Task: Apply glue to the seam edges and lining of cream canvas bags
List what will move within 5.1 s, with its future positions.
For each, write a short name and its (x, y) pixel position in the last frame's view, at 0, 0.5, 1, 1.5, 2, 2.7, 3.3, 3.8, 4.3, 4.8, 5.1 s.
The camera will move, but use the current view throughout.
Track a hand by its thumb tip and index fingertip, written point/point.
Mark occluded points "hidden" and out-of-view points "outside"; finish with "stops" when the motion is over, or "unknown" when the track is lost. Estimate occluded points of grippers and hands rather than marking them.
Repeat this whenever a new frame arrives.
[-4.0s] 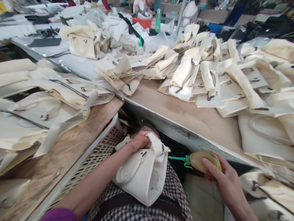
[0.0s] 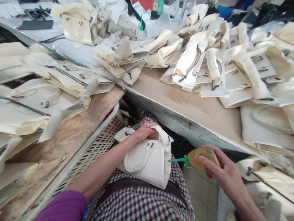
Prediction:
cream canvas bag: (146, 156) (146, 156) (146, 156) (146, 157) (151, 142) (149, 148) (150, 149) (148, 157) (143, 162) (139, 165) (140, 165)
glue bottle with green nozzle: (203, 158) (206, 157) (203, 156) (205, 162) (220, 168) (205, 162) (209, 166) (209, 171) (208, 167) (202, 170) (201, 172)
left hand: (159, 133)/(162, 131) (159, 133)/(161, 131) (158, 133)/(161, 132) (159, 133)/(162, 132) (157, 129)/(165, 129) (156, 138)/(163, 139) (157, 141)/(164, 141) (153, 153)/(162, 156) (146, 161)/(157, 165) (142, 164)/(154, 168) (144, 165)/(155, 168)
right hand: (200, 156)/(202, 150) (204, 154)/(204, 149) (202, 152)/(204, 148) (204, 158)/(205, 153) (222, 163)/(220, 158) (203, 160)/(206, 153) (208, 163)/(212, 156) (212, 171)/(213, 163) (206, 167)/(208, 157) (200, 170)/(202, 159) (200, 172)/(202, 160)

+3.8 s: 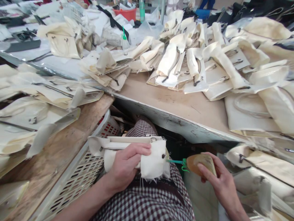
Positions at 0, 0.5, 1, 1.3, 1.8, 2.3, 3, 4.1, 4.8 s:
cream canvas bag: (136, 158) (131, 164) (128, 167) (129, 167) (129, 167) (127, 171) (121, 176) (122, 173) (136, 143)
glue bottle with green nozzle: (200, 165) (198, 161) (194, 165) (193, 166) (196, 166) (196, 168) (187, 162) (188, 163) (210, 164)
left hand: (141, 154)/(149, 156) (135, 162)/(145, 164) (132, 167)/(142, 168) (133, 167)/(143, 168) (134, 166)/(143, 167) (131, 172)/(142, 174) (125, 183)/(135, 183) (125, 184)/(131, 185) (142, 133)/(144, 135)
right hand: (201, 163)/(204, 156) (196, 160)/(199, 151) (191, 164)/(193, 154) (191, 166)/(194, 155) (194, 166)/(197, 156) (194, 167)/(196, 157) (184, 163)/(189, 153) (185, 161)/(189, 154) (210, 161)/(211, 156)

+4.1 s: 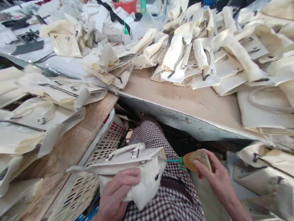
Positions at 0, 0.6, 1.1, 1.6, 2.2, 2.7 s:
cream canvas bag: (130, 174) (143, 142) (151, 138) (146, 161) (145, 157) (140, 159)
glue bottle with green nozzle: (197, 162) (222, 163) (249, 171) (239, 165) (228, 157) (212, 143)
left hand: (133, 185)/(139, 185) (148, 132)/(151, 134) (148, 139)/(153, 142) (137, 166)/(140, 174) (148, 162)/(155, 165) (168, 176)/(172, 176)
right hand: (194, 160)/(197, 152) (222, 160)/(222, 155) (258, 170)/(251, 161) unknown

